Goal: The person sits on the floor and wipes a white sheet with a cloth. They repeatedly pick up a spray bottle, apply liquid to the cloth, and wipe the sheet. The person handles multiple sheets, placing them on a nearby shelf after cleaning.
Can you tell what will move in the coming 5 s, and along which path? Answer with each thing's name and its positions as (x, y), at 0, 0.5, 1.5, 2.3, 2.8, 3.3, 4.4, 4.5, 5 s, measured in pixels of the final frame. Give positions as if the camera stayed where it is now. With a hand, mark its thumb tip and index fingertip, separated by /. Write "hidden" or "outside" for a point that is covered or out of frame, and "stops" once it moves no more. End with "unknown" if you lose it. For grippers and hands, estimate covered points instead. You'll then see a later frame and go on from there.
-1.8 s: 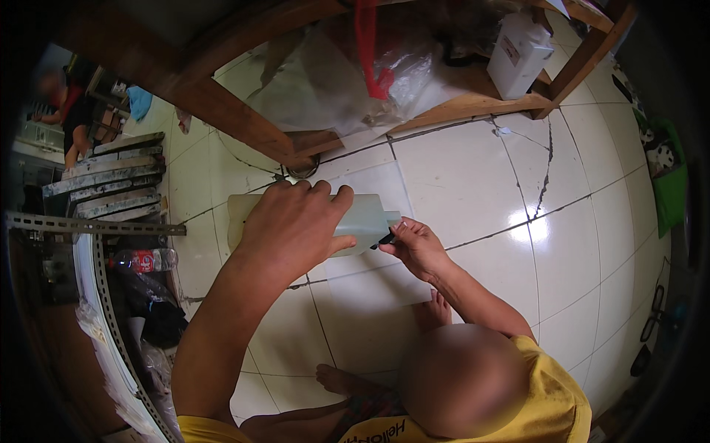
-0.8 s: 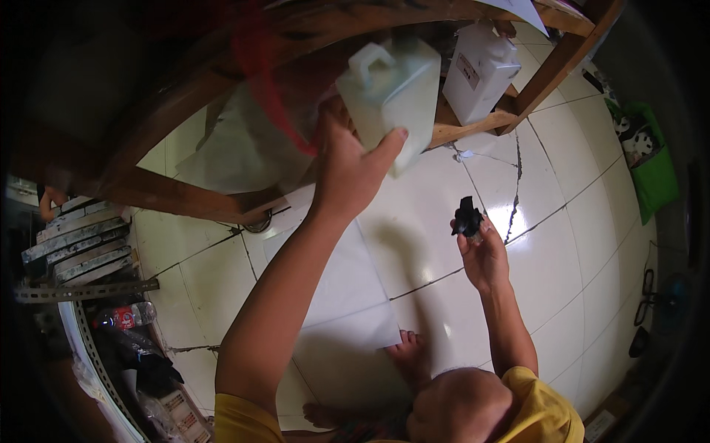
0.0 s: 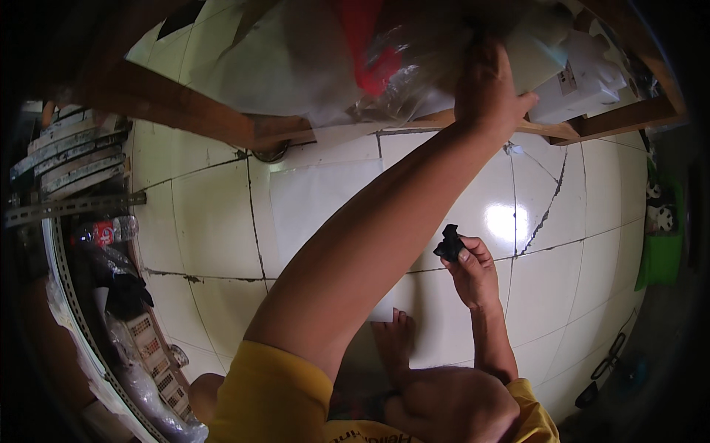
translucent plastic jug of liquid: (528, 55) (521, 68) stops
small black cloth: (449, 245) (442, 248) (380, 305) (335, 302) (336, 303) (362, 290) (346, 307) (340, 320) (353, 315)
white plastic sheet: (324, 221) (324, 221) (300, 274) stops
left hand: (534, 100)/(492, 40) (384, 219)/(385, 184) (319, 330)/(304, 299) (321, 337)/(300, 300) stops
right hand: (464, 251)/(458, 240) (451, 255)/(449, 233) (380, 315)/(383, 300) (341, 306)/(341, 303) (340, 310)/(340, 307) (360, 299)/(360, 296) (352, 318)/(352, 315) (347, 324)/(348, 323) (358, 320)/(360, 318)

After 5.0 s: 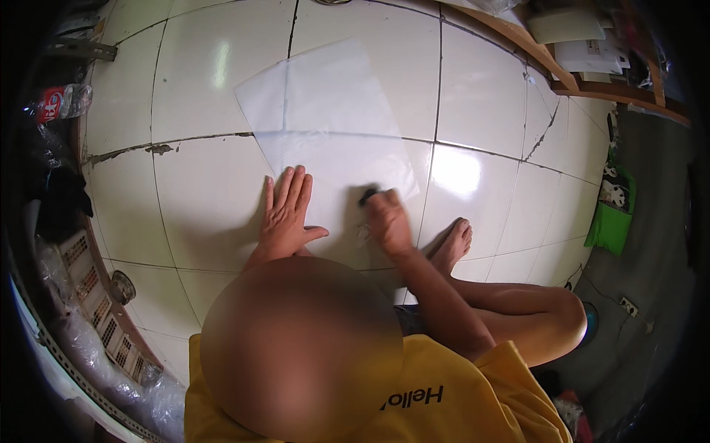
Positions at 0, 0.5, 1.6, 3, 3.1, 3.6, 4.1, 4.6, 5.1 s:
small black cloth: (369, 196) (359, 202) (334, 191) (323, 234) (315, 207) (309, 196) (311, 206) (316, 207) (332, 192)
left hand: (325, 235)/(307, 177) (326, 235)/(308, 176) (325, 167)/(338, 144) (338, 174)/(352, 139) (339, 174)/(353, 139) (339, 173)/(352, 137) (339, 176)/(352, 141) (319, 232)/(301, 182) (321, 235)/(298, 182)
right hand: (376, 202)/(378, 200) (364, 210)/(367, 212) (339, 199)/(341, 192) (327, 238)/(324, 234) (322, 221)/(320, 215) (318, 213)/(315, 209) (320, 227)/(317, 221) (328, 216)/(325, 212) (342, 208)/(338, 201)

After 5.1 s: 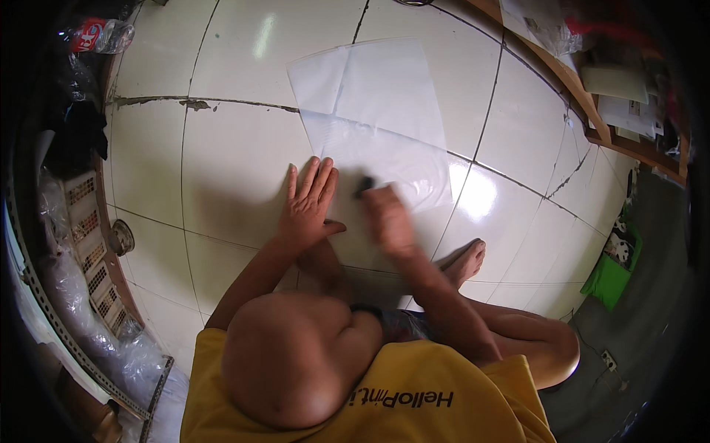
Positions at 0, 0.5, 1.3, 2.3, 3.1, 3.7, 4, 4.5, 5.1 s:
small black cloth: (365, 187) (374, 183) (357, 174) (378, 127) (382, 138) (374, 125) (342, 148) (349, 123) (340, 142)
white plastic sheet: (374, 133) (374, 134) (374, 136) (374, 145) (377, 155) stops
right hand: (371, 206)/(369, 198) (379, 203)/(377, 196) (354, 186)/(356, 174) (371, 135)/(374, 137) (378, 155)/(378, 156) (369, 136)/(371, 139) (345, 159)/(346, 160) (348, 138)/(345, 135) (337, 155)/(340, 154)

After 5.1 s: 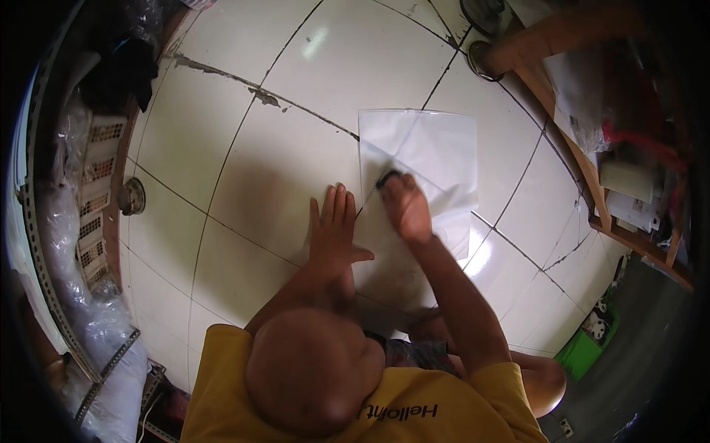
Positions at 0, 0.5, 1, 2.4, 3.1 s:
small black cloth: (388, 179) (372, 209) (418, 195) (406, 225) (407, 226)
white plastic sheet: (416, 196) (414, 195) (409, 203) (428, 214) (433, 217)
left hand: (369, 256)/(348, 193) (369, 256)/(347, 195) (366, 263)/(353, 204) (406, 289)/(419, 275) (401, 301)/(421, 287)
right hand: (382, 190)/(386, 190) (373, 207)/(377, 206) (427, 187)/(422, 186) (408, 238)/(405, 225) (411, 232)/(411, 220)

